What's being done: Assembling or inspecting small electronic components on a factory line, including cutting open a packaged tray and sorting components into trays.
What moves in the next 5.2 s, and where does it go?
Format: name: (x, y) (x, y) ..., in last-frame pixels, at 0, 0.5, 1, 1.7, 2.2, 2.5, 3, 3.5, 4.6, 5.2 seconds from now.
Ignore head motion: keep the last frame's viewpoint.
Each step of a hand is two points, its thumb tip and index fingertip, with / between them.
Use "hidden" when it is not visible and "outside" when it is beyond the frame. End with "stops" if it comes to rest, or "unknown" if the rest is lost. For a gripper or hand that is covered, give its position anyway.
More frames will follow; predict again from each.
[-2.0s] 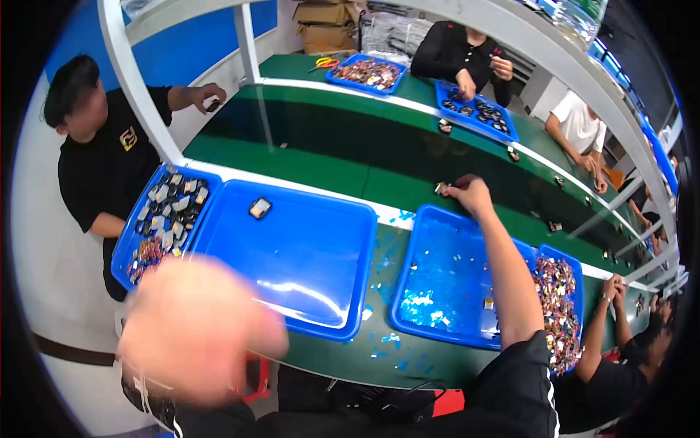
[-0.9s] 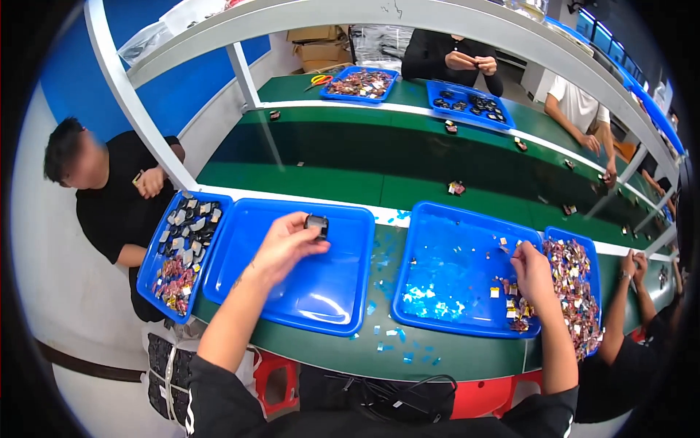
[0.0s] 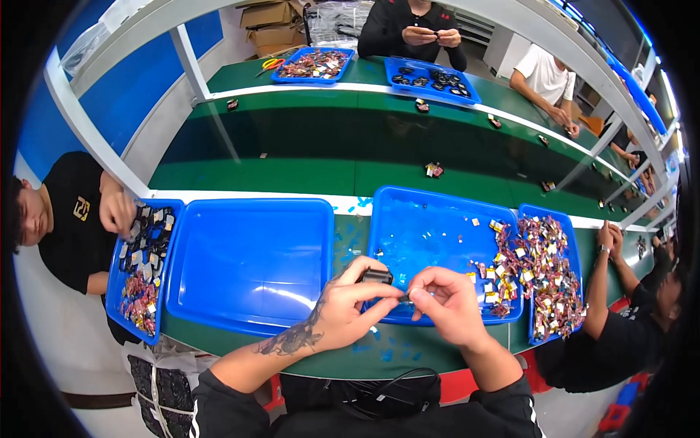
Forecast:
black watch case: (375, 277) (375, 289) (350, 272) (363, 270) (400, 272) (398, 275) (399, 281) (387, 262) (394, 273) (375, 274)
small circuit board with battery: (405, 297) (402, 307) hidden hidden (398, 287) (394, 287) (393, 290) (400, 279) (396, 280) (387, 277)
left hand: (394, 306)/(396, 294) (394, 310)/(393, 301) (358, 292)/(366, 282) (363, 277)/(361, 254) (388, 285)/(394, 262) (388, 292)/(398, 268) (391, 297)/(400, 274) (375, 276)/(376, 242) (388, 294)/(397, 265) (372, 288)/(368, 256)
right hand: (411, 294)/(408, 291) (402, 302)/(397, 306) (381, 276)/(380, 271) (373, 288)/(371, 283) (407, 293)/(407, 280) (401, 289)/(404, 283) (403, 293)/(409, 290) (403, 292)/(409, 272) (403, 287)/(414, 282) (374, 290)/(390, 268)

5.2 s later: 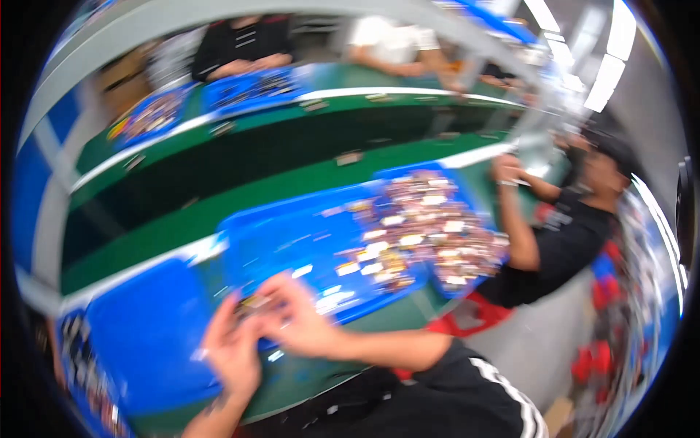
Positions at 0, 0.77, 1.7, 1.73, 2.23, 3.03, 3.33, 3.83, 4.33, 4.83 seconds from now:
black watch case: (247, 308) (293, 171) hidden hidden hidden hidden hidden hidden hidden hidden
small circuit board with battery: (260, 306) (298, 175) hidden hidden hidden hidden hidden hidden hidden hidden
left hand: (250, 322)/(233, 293) (310, 368)/(340, 357) outside outside outside unknown
right hand: (255, 322)/(259, 295) (300, 169)/(310, 161) (257, 294)/(235, 303) (254, 312)/(232, 316) outside (166, 434)/(148, 424) outside outside outside outside

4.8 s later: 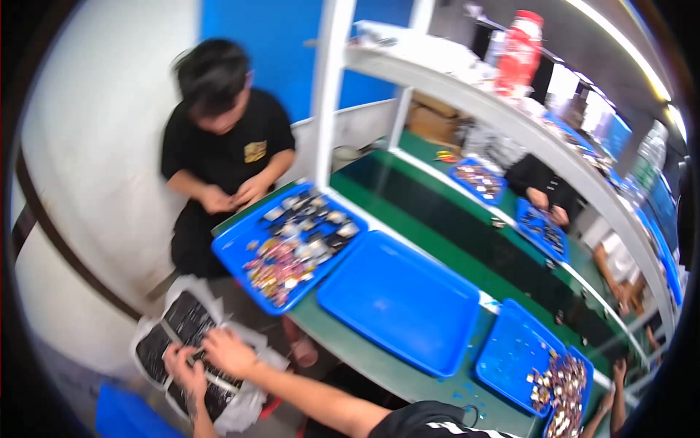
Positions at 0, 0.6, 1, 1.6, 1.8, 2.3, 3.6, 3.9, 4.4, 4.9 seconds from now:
orange and yellow scissors: (445, 157) (445, 157) (445, 157) (445, 157) (445, 157) (445, 157) (445, 157) (445, 157) (489, 233) (512, 232)
left hand: (201, 359)/(194, 348) (193, 348)/(189, 342) (213, 345)/(208, 350) (198, 354)/(191, 362) (200, 349)/(183, 333) (230, 325)/(220, 338) (217, 315)/(213, 313) (210, 320)/(208, 316) (187, 360)/(180, 348) (212, 351)/(196, 347)
right hand: (217, 354)/(214, 339) (218, 341)/(223, 334) (227, 343)/(227, 335) (237, 332)/(243, 327) (256, 347)/(251, 337) (252, 371)/(247, 360) (225, 335)/(214, 309) (437, 200)/(435, 189) (502, 239)/(499, 220) (490, 236)/(494, 228)

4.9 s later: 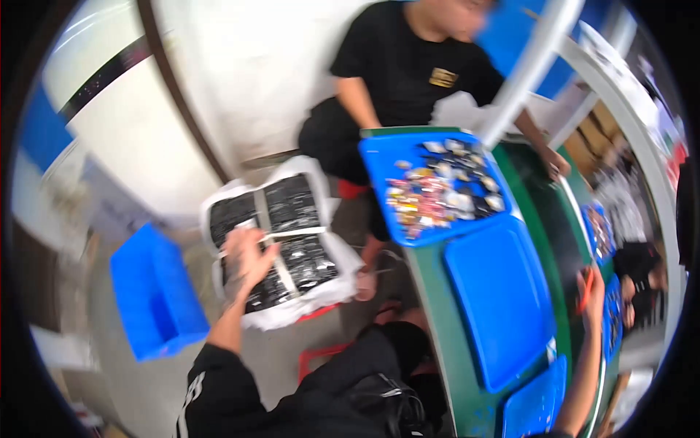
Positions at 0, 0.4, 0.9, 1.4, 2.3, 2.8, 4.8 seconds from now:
orange and yellow scissors: (585, 287) (340, 305) (304, 274) (295, 268) (284, 256) (281, 242) hidden
black plastic tray cover: (271, 241) (271, 241) (271, 241) (271, 241) (271, 241) (269, 250) (185, 173)
white packing strap: (273, 250) (273, 250) (273, 250) (273, 250) (247, 219) (325, 347) (325, 347)
white packing strap: (295, 232) (294, 237) (293, 238) (304, 238) hidden hidden (360, 256)
left hand: (274, 249)/(258, 238) (272, 251)/(264, 248) (274, 251)/(264, 250) (271, 252)/(260, 254) (237, 239)/(238, 243) (214, 228)/(215, 230) (120, 191)/(118, 189)
right hand: (573, 277)/(578, 272) (316, 313)/(319, 295) (286, 277)/(290, 287) (275, 267)/(286, 277) (258, 254)/(280, 272) (253, 245)/(268, 256) unknown

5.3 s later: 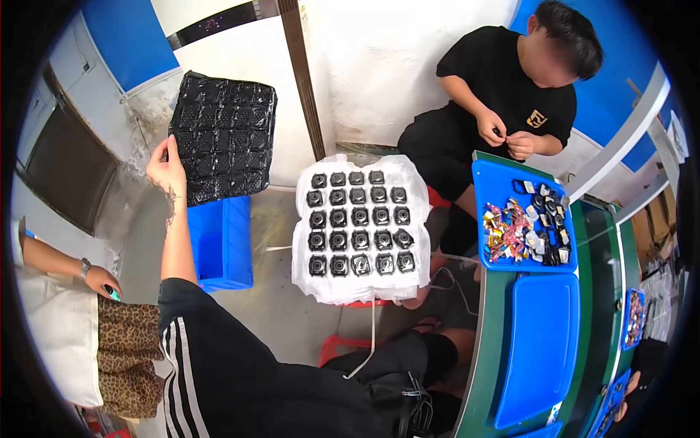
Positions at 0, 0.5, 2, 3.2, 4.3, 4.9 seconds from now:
black plastic tray cover: (223, 137) (219, 173) (220, 265) (209, 229) stops
black watch case: (402, 239) (402, 239) (412, 239) (424, 244) (397, 232) (397, 232)
left hand: (169, 137)/(167, 139) (166, 182)/(166, 185) (188, 272)/(192, 275) (197, 275)/(202, 274) (306, 219)/(300, 215) (316, 208)/(314, 208)

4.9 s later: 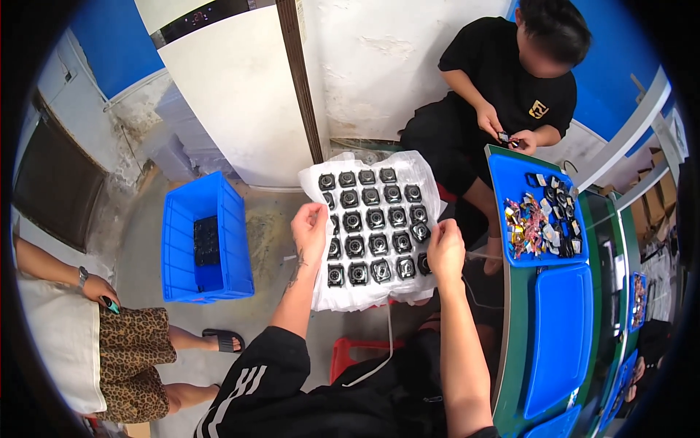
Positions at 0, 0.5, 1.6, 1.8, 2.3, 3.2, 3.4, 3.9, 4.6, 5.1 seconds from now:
white foam sheet with watch cases: (373, 228) (371, 230) (384, 213) (388, 213) (385, 227) (400, 232) (394, 236) (388, 234) (396, 220) (404, 233)
left hand: (327, 210)/(324, 209) (319, 262)/(316, 249) (331, 171)/(365, 150) (377, 170)/(417, 177) (370, 188)/(376, 180) (377, 204)/(361, 180) (366, 208)/(357, 176) (345, 198)/(344, 184) (376, 180)/(367, 178) (386, 206)/(388, 200)
right hand: (437, 227)/(443, 228) (431, 246)/(438, 235) (393, 244)/(395, 239) (389, 249)/(388, 241) (402, 252)/(413, 232) (438, 232)/(441, 227) (425, 228)/(434, 224) (415, 251)/(427, 241) (430, 250)/(438, 242) (428, 243)/(431, 232)

